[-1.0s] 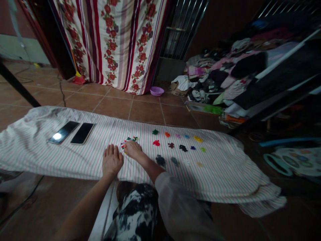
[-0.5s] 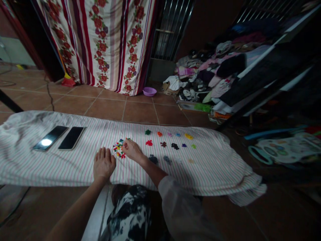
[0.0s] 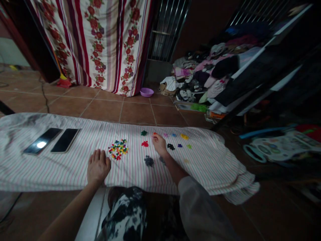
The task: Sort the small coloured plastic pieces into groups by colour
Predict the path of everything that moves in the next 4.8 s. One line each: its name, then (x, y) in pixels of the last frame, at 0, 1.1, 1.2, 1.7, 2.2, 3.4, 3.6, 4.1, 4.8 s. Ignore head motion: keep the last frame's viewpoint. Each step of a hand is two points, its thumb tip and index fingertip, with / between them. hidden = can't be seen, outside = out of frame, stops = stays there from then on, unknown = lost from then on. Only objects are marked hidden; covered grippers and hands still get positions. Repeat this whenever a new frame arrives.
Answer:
small pink plastic piece: (153, 137) (168, 135) (168, 135) hidden hidden hidden hidden hidden hidden
small pink plastic piece: hidden hidden hidden hidden hidden hidden hidden (116, 145) (147, 137)
right hand: (154, 139)/(151, 138) (168, 138)/(165, 133) (169, 138)/(166, 133) (169, 137)/(166, 133) (148, 139)/(144, 137) (111, 147)/(110, 147) (112, 146)/(110, 146) (116, 146)/(115, 146) (147, 138)/(145, 136)

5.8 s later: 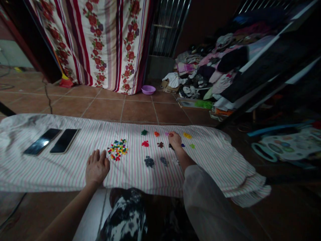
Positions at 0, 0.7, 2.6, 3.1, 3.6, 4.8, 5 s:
right hand: (171, 136)/(168, 135) (171, 135)/(169, 134) (128, 157)/(125, 151) (127, 158)/(124, 153) (127, 158)/(124, 154) (124, 144)/(120, 145) (124, 145)/(121, 145)

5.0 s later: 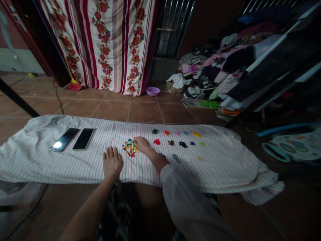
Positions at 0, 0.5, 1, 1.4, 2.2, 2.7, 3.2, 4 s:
small beige plastic piece: hidden (134, 140) (153, 142) (194, 153) (201, 157) hidden hidden hidden
right hand: (137, 143)/(134, 144) (136, 143)/(133, 142) (153, 144)/(152, 142) (195, 155)/(193, 152) (205, 161)/(200, 157) (205, 162)/(203, 157) (159, 154)/(155, 152) (135, 142)/(132, 144)

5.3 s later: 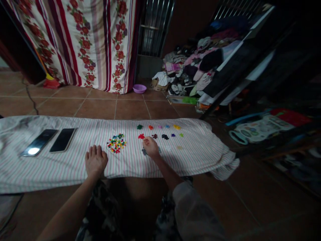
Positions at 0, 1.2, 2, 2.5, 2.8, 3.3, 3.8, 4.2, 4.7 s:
small beige plastic piece: (144, 140) (181, 148) (181, 146) hidden hidden hidden hidden hidden hidden
right hand: (144, 143)/(143, 141) (182, 150)/(181, 148) (180, 148)/(179, 145) (183, 149)/(181, 146) (185, 147)/(182, 145) (140, 146)/(136, 145) (120, 141)/(116, 141) (119, 138)/(116, 138) (115, 141)/(112, 142)

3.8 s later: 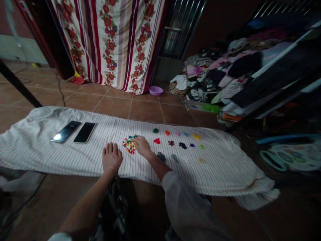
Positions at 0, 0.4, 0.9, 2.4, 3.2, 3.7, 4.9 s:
small beige plastic piece: hidden hidden hidden (132, 140) (170, 150) (205, 163) (205, 162)
right hand: (135, 142)/(131, 142) (134, 139)/(131, 139) (130, 141)/(127, 142) (131, 142)/(131, 141) (168, 150)/(169, 151) (206, 165)/(205, 165) (208, 166)/(205, 163)

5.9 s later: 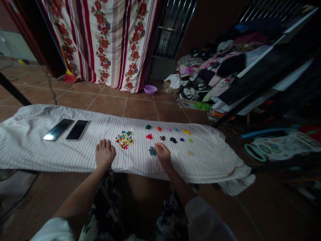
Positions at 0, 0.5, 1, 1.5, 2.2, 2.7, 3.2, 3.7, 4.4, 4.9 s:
small pale plastic piece: hidden hidden hidden hidden hidden hidden hidden hidden (133, 144) (141, 143)
right hand: (155, 146)/(154, 146) (131, 148)/(127, 145) (129, 147)/(126, 141) (131, 146)/(128, 139) (130, 149)/(125, 144) (130, 149)/(125, 145) (131, 148)/(128, 143) (132, 149)/(128, 145) (135, 147)/(133, 144) (142, 145)/(139, 144)

